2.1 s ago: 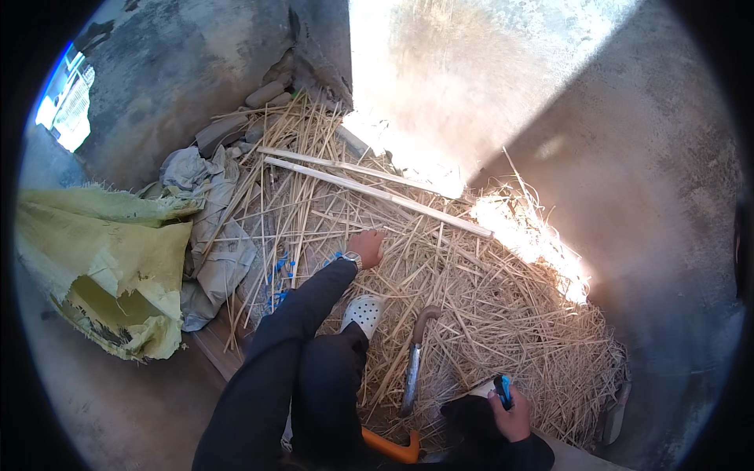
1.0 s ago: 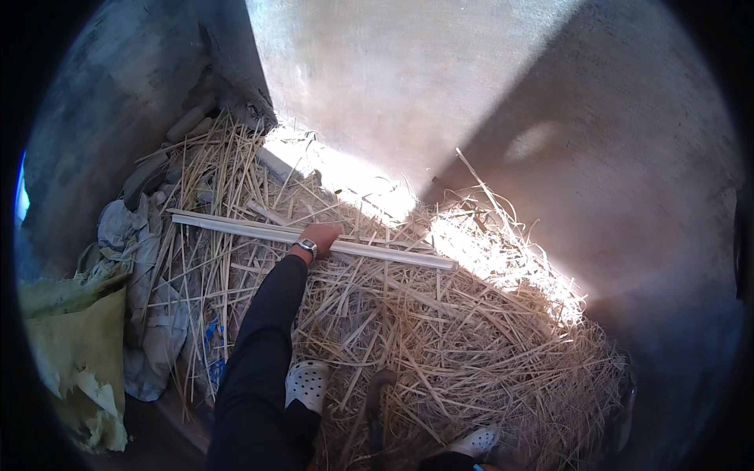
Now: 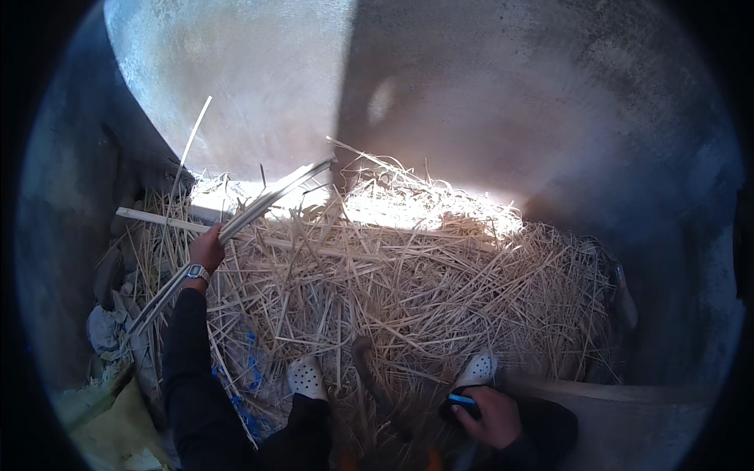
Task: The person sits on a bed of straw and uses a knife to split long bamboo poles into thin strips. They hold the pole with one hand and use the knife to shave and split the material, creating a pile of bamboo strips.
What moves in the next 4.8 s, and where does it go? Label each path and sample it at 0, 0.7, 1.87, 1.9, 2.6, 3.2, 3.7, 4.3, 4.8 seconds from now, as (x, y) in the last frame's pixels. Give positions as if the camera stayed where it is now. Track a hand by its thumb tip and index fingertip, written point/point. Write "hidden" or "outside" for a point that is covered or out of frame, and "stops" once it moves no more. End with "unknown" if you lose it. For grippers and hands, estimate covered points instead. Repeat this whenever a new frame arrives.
pair of bamboo slats: (222, 235) (69, 217) (165, 457) (170, 454) (171, 401) (125, 355) (97, 328) (116, 341) (158, 361)
narrow bamboo slat: (247, 235) (98, 190) (470, 465) (457, 461) (272, 369) (314, 358) (710, 171) hidden outside
blue utility knife: (463, 402) (444, 416) outside outside outside outside (709, 135) hidden hidden
left hand: (218, 241)/(220, 228) (59, 200)/(57, 164) outside outside outside/(193, 421) outside/(178, 428) (111, 380)/(109, 352) (144, 449)/(126, 399) outside/(163, 410)
right hand: (458, 410)/(468, 398) (440, 427)/(447, 413) unknown

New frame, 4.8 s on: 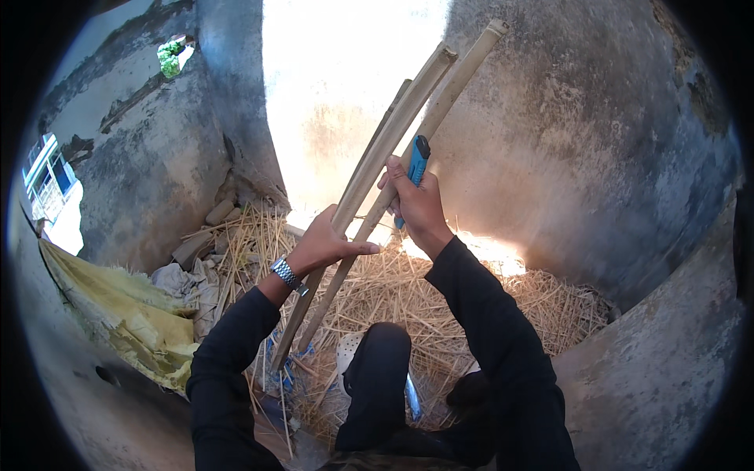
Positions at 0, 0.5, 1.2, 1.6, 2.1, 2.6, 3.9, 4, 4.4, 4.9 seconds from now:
pair of bamboo slats: (343, 218) (330, 309) (327, 327) (347, 302) stops
narrow bamboo slat: (391, 188) (346, 288) (338, 308) hidden hidden hidden hidden hidden hidden hidden
wide bamboo slat: hidden hidden hidden (402, 249) (409, 250) (379, 179) (487, 267) (487, 265) (447, 254) (396, 230)
blue utility knife: (416, 171) (391, 271) (522, 280) (544, 298) (551, 315) (536, 298) (523, 272) (523, 270) (573, 285) (502, 364)
left hand: (378, 252)/(352, 219) (333, 332)/(333, 323) (332, 331)/(323, 329) (411, 265)/(415, 261) (416, 249)/(419, 246) (378, 175)/(383, 172) (474, 301)/(473, 295) (471, 298)/(471, 293) (434, 277)/(433, 270) (403, 238)/(398, 229)
right hand: (395, 156)/(386, 184) (370, 276)/(380, 276) (506, 289)/(507, 290) (526, 301)/(533, 294) (530, 314)/(537, 309) (521, 304)/(527, 304) (499, 263)/(493, 266) (500, 262)/(495, 264) (561, 280)/(556, 280) (485, 429)/(488, 430)

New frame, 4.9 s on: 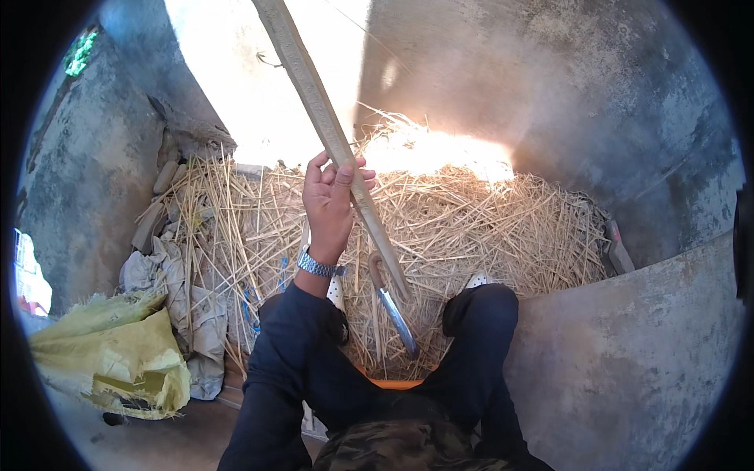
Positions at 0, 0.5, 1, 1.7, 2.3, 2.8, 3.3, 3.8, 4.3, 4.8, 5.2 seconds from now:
wide bamboo slat: (339, 153) (303, 149) (234, 159) (221, 171) (233, 174) (256, 150) (290, 158) (323, 159) (329, 222) (286, 236) (302, 206)
blue utility knife: (505, 324) (453, 358) stops
machete with curved handle: (391, 307) (391, 307) (391, 307) (391, 307) (392, 309) (421, 314) (439, 327) (503, 228) (538, 232) (440, 258) (410, 280)
thin bamboo strip: hidden hidden (357, 263) (385, 274) hidden hidden hidden hidden hidden hidden hidden
left hand: (348, 164)/(341, 151) (307, 149)/(295, 139) (238, 156)/(226, 153) (221, 167)/(212, 166) (227, 163)/(218, 164) (255, 143)/(245, 140) (285, 145)/(275, 139) (315, 144)/(324, 138) (383, 210)/(364, 215) (339, 250)/(327, 242) (350, 239)/(347, 229)
right hand: (487, 356)/(489, 356) (522, 258)/(522, 254) (355, 282)/(365, 283) (396, 320)/(392, 326) (383, 267)/(381, 258) (420, 279)/(422, 271) (455, 321)/(464, 310) (519, 282)/(528, 285) (521, 261)/(519, 270) (437, 291)/(440, 296) (404, 315)/(410, 319)

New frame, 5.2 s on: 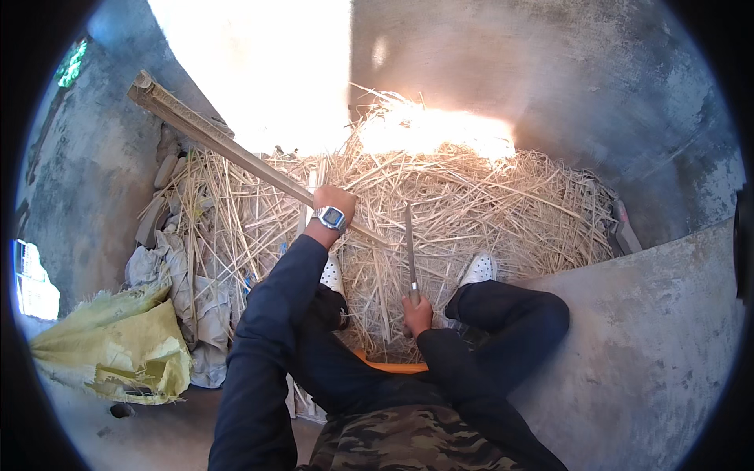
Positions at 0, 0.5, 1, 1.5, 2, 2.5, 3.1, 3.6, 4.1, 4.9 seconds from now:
wide bamboo slat: (295, 190) (279, 199) (288, 198) (287, 190) (289, 192) (290, 186) (288, 188) (298, 181) (297, 190) (297, 188)
machete with curved handle: (411, 261) (390, 273) (391, 277) (397, 258) (402, 238) (393, 261) (394, 242) (392, 278) (401, 236) (395, 289)
left hand: (344, 220)/(340, 211) (327, 231)/(321, 213) (333, 230)/(328, 214) (334, 229)/(329, 212) (330, 228)/(329, 214) (332, 229)/(329, 212) (331, 230)/(326, 212) (337, 224)/(333, 209) (336, 227)/(333, 213) (333, 222)/(334, 215)
right hand: (403, 297)/(410, 301) (393, 311)/(401, 309) (399, 316)/(406, 314) (397, 305)/(404, 302) (397, 292)/(405, 286) (393, 310)/(398, 310) (397, 299)/(403, 291) (398, 322)/(408, 311) (396, 297)/(405, 292) (400, 324)/(406, 318)

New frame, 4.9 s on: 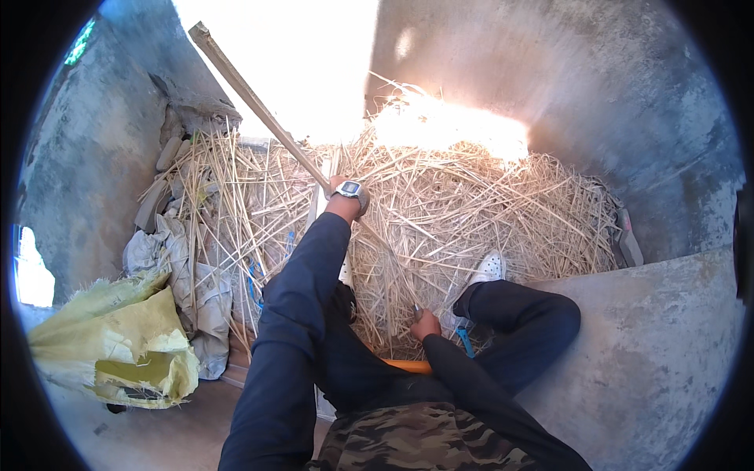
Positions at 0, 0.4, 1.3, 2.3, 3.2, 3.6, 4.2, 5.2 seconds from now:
wide bamboo slat: (317, 174) (319, 170) (316, 168) (324, 166) (333, 159) (304, 181) (335, 100) (398, 89)
machete with curved handle: (406, 283) (414, 251) (401, 275) (427, 227) (419, 249) (425, 275) (453, 259) (454, 262)
left hand: (353, 211)/(353, 204) (356, 210)/(357, 205) (355, 216)/(354, 203) (368, 205)/(368, 195) (373, 199)/(370, 194) (347, 210)/(345, 194) (358, 96)/(353, 100) (422, 112)/(403, 88)
right hand: (410, 319)/(415, 313) (410, 306)/(418, 299) (412, 323)/(417, 316) (422, 283)/(428, 281) (422, 296)/(425, 297) (418, 314)/(420, 316) (435, 303)/(438, 306) (438, 309)/(441, 311)

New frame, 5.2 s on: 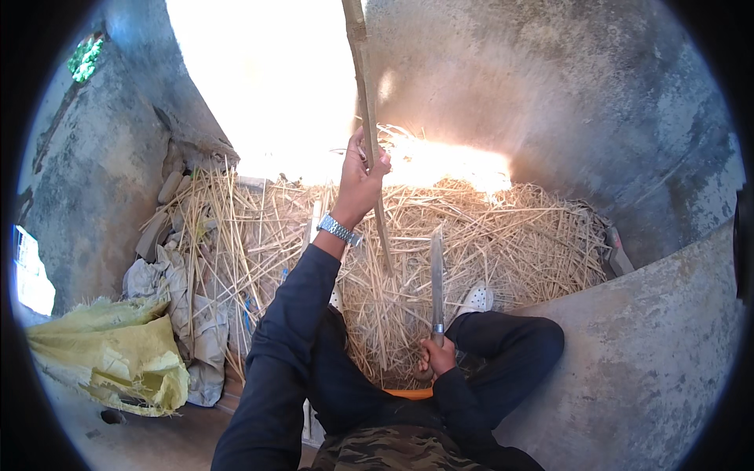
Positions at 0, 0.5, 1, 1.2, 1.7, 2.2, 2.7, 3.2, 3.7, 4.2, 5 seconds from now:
wide bamboo slat: (370, 135) (365, 148) (354, 176) (350, 175) (311, 190) (317, 186) (341, 171) (356, 181) (314, 187) (318, 191) (334, 195)
machete with curved handle: (437, 294) (416, 282) (394, 275) (377, 267) (345, 282) (351, 283) (367, 266) (374, 269) (338, 272) (336, 245) (372, 275)
left hand: (391, 156)/(375, 134) (367, 97)/(369, 99) (349, 90)/(345, 128) (332, 98)/(338, 134) (265, 121)/(282, 149) (272, 124)/(292, 150) (293, 62)/(320, 89) (313, 73)/(320, 120) (247, 87)/(264, 125) (253, 90)/(272, 130) (257, 96)/(293, 124)
right hand: (423, 340)/(426, 342) (410, 342)/(416, 345) (391, 335)/(398, 340) (375, 334)/(385, 331) (353, 331)/(362, 323) (351, 329)/(365, 325) (365, 320)/(378, 317) (371, 322)/(382, 324) (340, 317)/(353, 316) (343, 315)/(355, 311) (372, 330)/(383, 331)

